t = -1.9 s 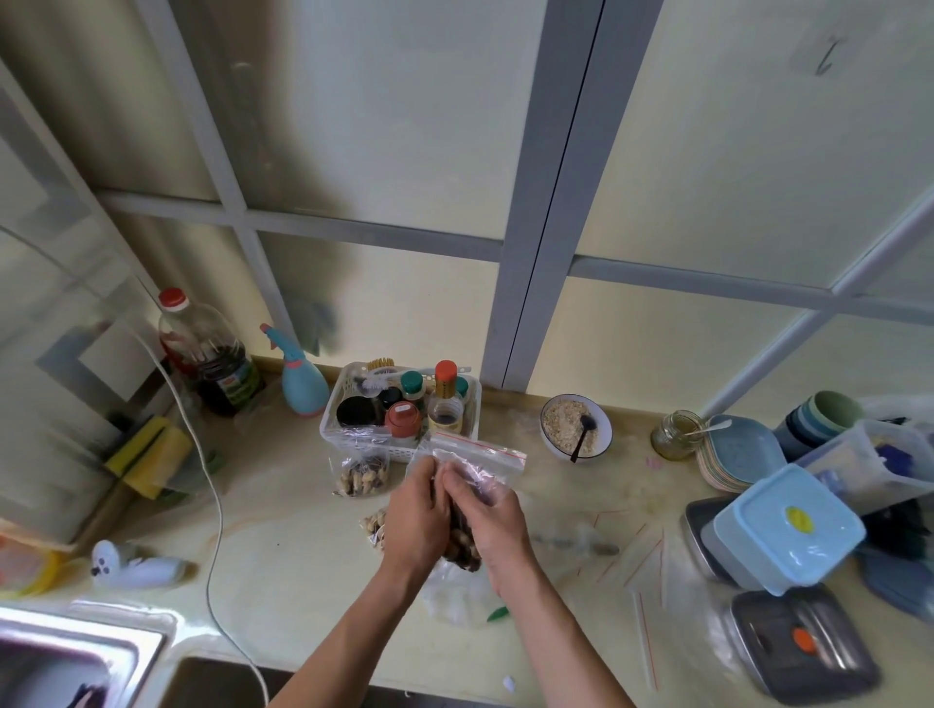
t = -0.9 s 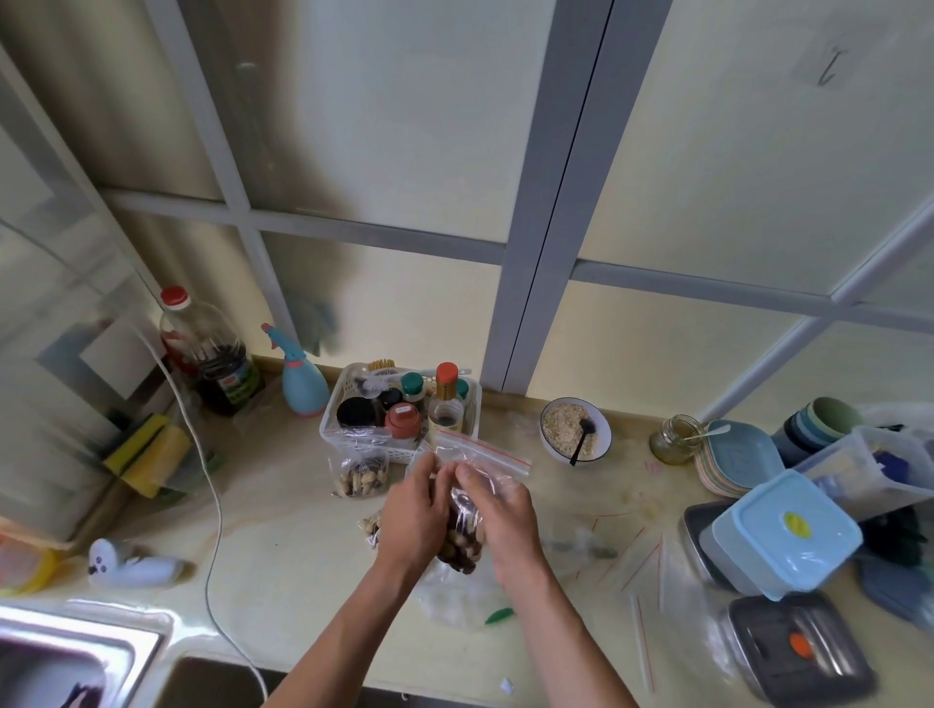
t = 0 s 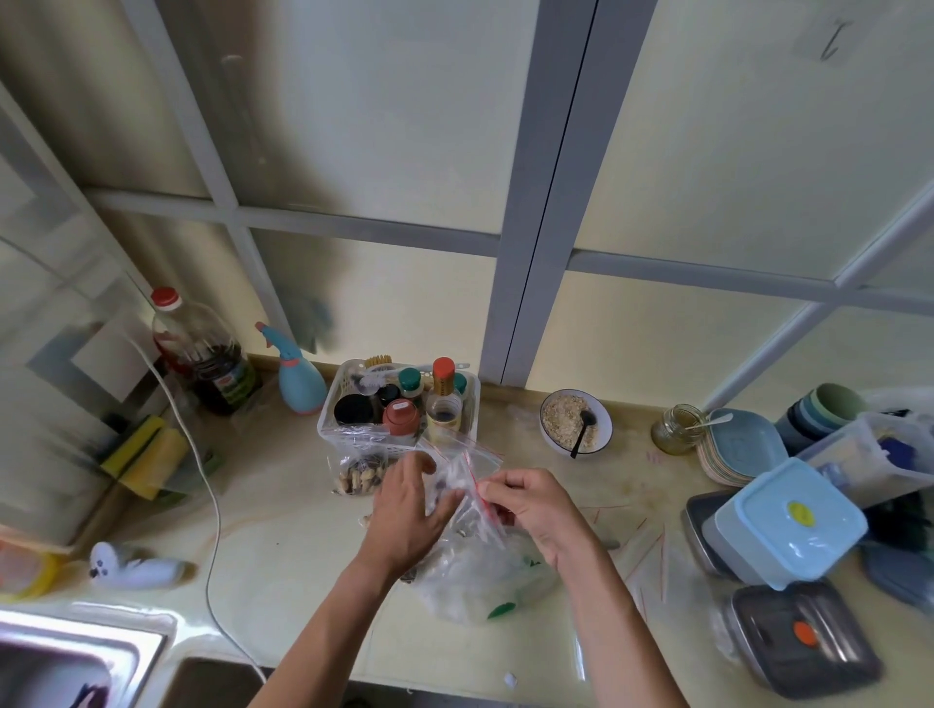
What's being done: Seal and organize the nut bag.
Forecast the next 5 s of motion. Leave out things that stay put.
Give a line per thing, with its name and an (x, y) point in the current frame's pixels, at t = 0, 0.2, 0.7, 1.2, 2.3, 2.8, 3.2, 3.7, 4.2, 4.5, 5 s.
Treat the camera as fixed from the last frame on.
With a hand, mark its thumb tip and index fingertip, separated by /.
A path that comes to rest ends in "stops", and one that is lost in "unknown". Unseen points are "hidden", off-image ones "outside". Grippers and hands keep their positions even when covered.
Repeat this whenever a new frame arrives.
clear zip bag of nuts: (470, 504) (477, 506) (480, 504) (471, 507) (466, 494) (465, 499) (464, 495) (470, 512) (463, 512) (448, 494) (480, 533)
left hand: (458, 487)/(436, 478) (477, 480)/(461, 515) (481, 488)/(489, 517) (460, 473)/(475, 523) (447, 439)/(460, 489) (444, 445)/(443, 474) (440, 458)/(448, 484) (460, 462)/(467, 491) (428, 443)/(442, 469) (403, 437)/(422, 460) (466, 451)/(471, 467)
right hand: (478, 490)/(476, 496) (477, 486)/(474, 491) (469, 482)/(476, 494) (467, 483)/(472, 495) (468, 533)/(453, 473) (468, 474)/(450, 497) (472, 453)/(460, 503) (490, 457)/(477, 481) (510, 449)/(479, 477) (477, 452)/(463, 470) (507, 456)/(502, 482)

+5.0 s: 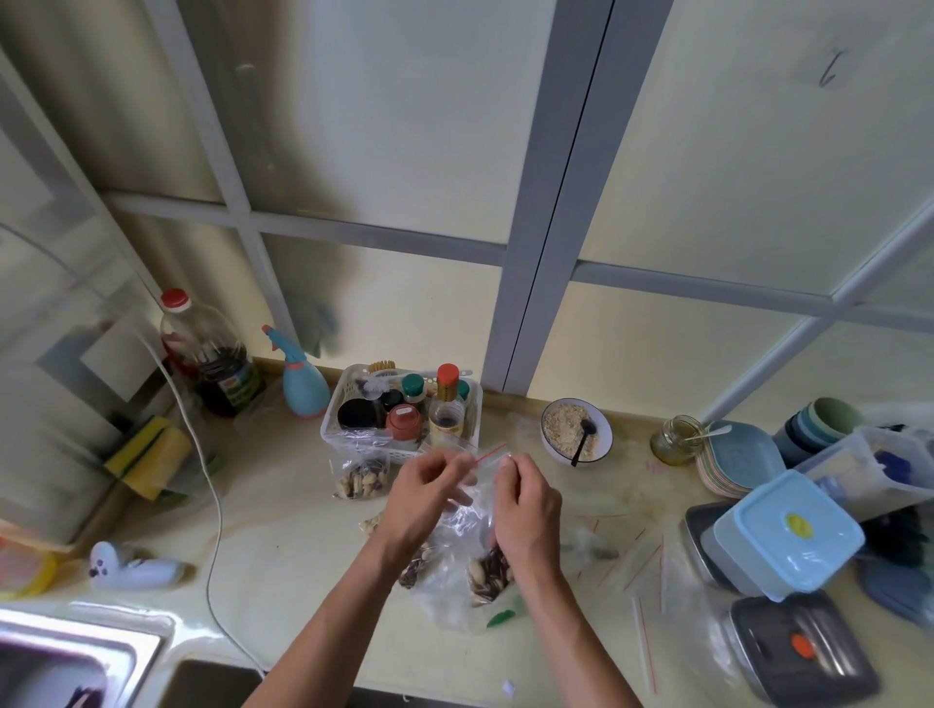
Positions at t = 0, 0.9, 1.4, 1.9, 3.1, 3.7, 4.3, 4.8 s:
clear zip bag of nuts: (483, 537) (474, 528) (474, 526) (475, 526) (468, 520) (462, 508) (450, 500) (441, 493)
left hand: (471, 456)/(475, 472) (484, 471)/(474, 486) (472, 472)/(474, 485) (481, 471)/(476, 487) (467, 493)/(461, 497) (461, 486)/(458, 489) (450, 474)/(445, 480) (441, 458)/(440, 469)
right hand: (511, 461)/(506, 487) (490, 469)/(487, 481) (488, 468)/(486, 480) (494, 470)/(491, 482) (474, 490)/(472, 491) (467, 485)/(468, 488) (459, 473)/(460, 480) (449, 464)/(455, 474)

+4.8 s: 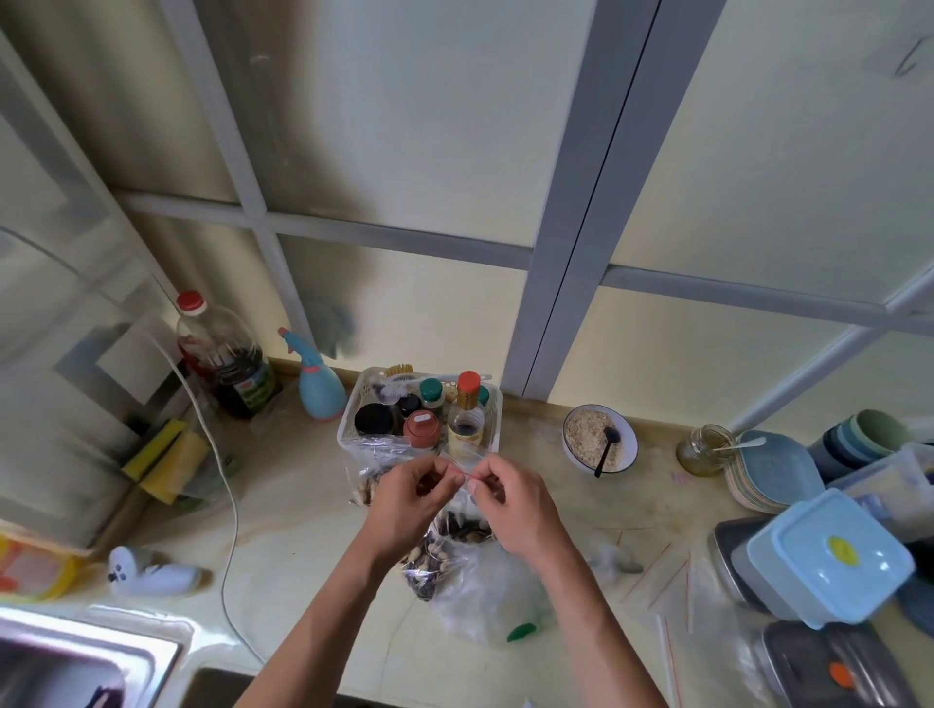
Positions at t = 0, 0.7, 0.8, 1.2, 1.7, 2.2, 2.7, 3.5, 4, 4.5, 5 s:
clear zip bag of nuts: (463, 511) (466, 519) (468, 521) (478, 523) (478, 520) (479, 523) (470, 524) (451, 499) stops
clear zip bag of nuts: (368, 476) (368, 476) (368, 476) (368, 476) (368, 476) (368, 476) (368, 476) (368, 476) (384, 466) (413, 454) (457, 501)
left hand: (463, 474)/(462, 486) (469, 483)/(468, 492) (469, 485)/(467, 494) (477, 491)/(472, 497) (471, 484)/(469, 496) (480, 501)/(477, 506) (462, 513)/(459, 517) (368, 472)/(328, 467) (367, 452)/(370, 454) (402, 409)/(401, 423) (415, 444)/(424, 476)
right hand: (472, 480)/(478, 491) (477, 483)/(480, 487) (479, 485)/(484, 492) (493, 494)/(496, 501) (503, 488)/(504, 494) (500, 493)/(503, 500) (495, 516)/(510, 542) (470, 486)/(472, 491) (442, 469)/(442, 471) (412, 444)/(411, 452) (495, 455)/(459, 501)

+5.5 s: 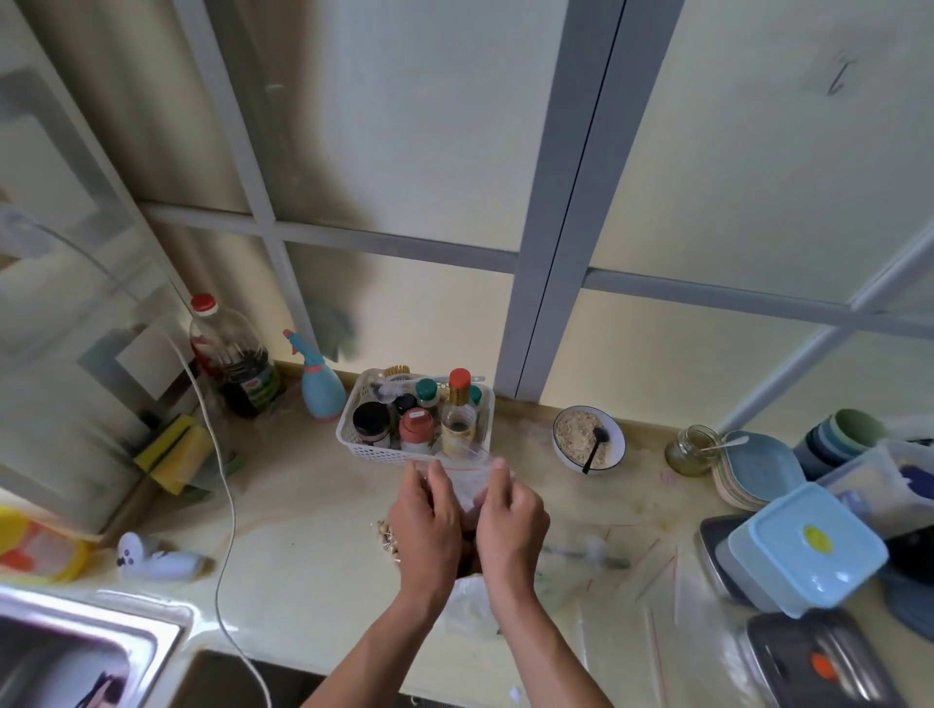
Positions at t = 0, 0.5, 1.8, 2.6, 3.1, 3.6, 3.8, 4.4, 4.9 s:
clear zip bag of nuts: (467, 523) (495, 579) (495, 575) (490, 569) (495, 559) (516, 544) (521, 534) (501, 550) (485, 550)
left hand: (431, 466)/(438, 496) (466, 498)/(472, 524) (476, 493)/(467, 508) (471, 503)/(464, 527) (476, 512)/(469, 531) (479, 516)/(474, 535) (482, 507)/(469, 531) (484, 492)/(475, 504) (475, 486)/(469, 497)
right hand: (506, 459)/(476, 506) (481, 484)/(490, 530) (482, 493)/(482, 503) (492, 492)/(492, 503) (513, 482)/(510, 496) (538, 470)/(535, 481) (548, 466)/(542, 475) (503, 468)/(503, 479) (483, 477)/(482, 486)

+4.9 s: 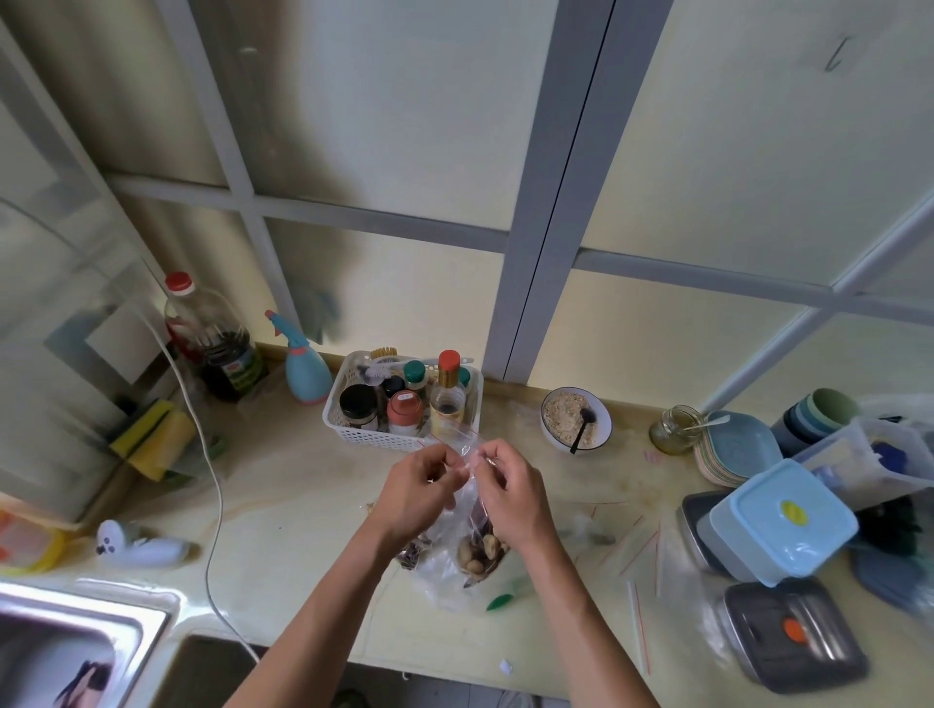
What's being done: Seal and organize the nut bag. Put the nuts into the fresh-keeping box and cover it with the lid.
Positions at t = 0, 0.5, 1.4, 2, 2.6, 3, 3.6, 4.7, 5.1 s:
clear zip bag of nuts: (477, 530) (479, 532) (470, 530) (451, 533) (392, 556) stops
blue lidded food box with yellow dial: (790, 515) (790, 515) (790, 515) (790, 515) (790, 515) (790, 515) (790, 515) (575, 462) (311, 513)
left hand: (467, 467)/(461, 478) (468, 469)/(462, 486) (462, 464)/(446, 484) (437, 489)/(445, 515) (350, 505)/(353, 503) (401, 503)/(401, 488) (643, 543)/(659, 542) (531, 479)/(531, 500) (258, 565)/(270, 582)
right hand: (475, 458)/(474, 467) (469, 460)/(473, 472) (475, 463)/(471, 472) (490, 477)/(482, 483) (432, 534)/(425, 538) (461, 528)/(456, 520) (766, 532)/(758, 523) (629, 460)/(623, 446) (367, 491)/(364, 475)

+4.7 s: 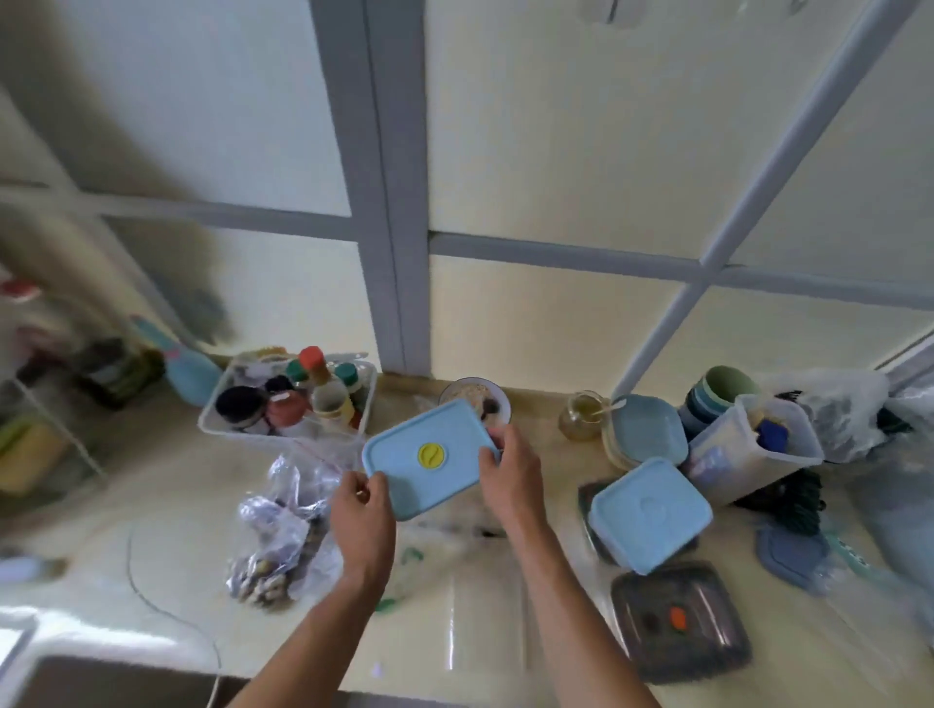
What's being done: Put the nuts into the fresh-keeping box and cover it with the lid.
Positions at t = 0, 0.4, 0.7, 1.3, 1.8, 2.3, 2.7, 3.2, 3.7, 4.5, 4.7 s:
blue lidded food box with yellow dial: (430, 457) (149, 527) (135, 551) (167, 522) (165, 523) (164, 523) (168, 528) (181, 530) (174, 527) (153, 527) (141, 527)
left hand: (378, 478)/(378, 500) (80, 585)/(94, 602) (87, 608)/(87, 629) (119, 607)/(108, 543) (166, 592)/(103, 550) (131, 599)/(116, 547) (82, 630)/(109, 594) (149, 619)/(162, 578) (101, 618)/(145, 573) (86, 542)/(90, 535) (83, 572)/(68, 576)
right hand: (488, 452)/(485, 438) (210, 500)/(213, 482) (172, 530)/(186, 498) (153, 556)/(149, 515) (141, 571)/(147, 539) (137, 584)/(138, 527) (117, 586)/(138, 552) (118, 583)/(133, 553) (134, 636)/(153, 586) (177, 584)/(170, 569) (141, 583)/(158, 532)

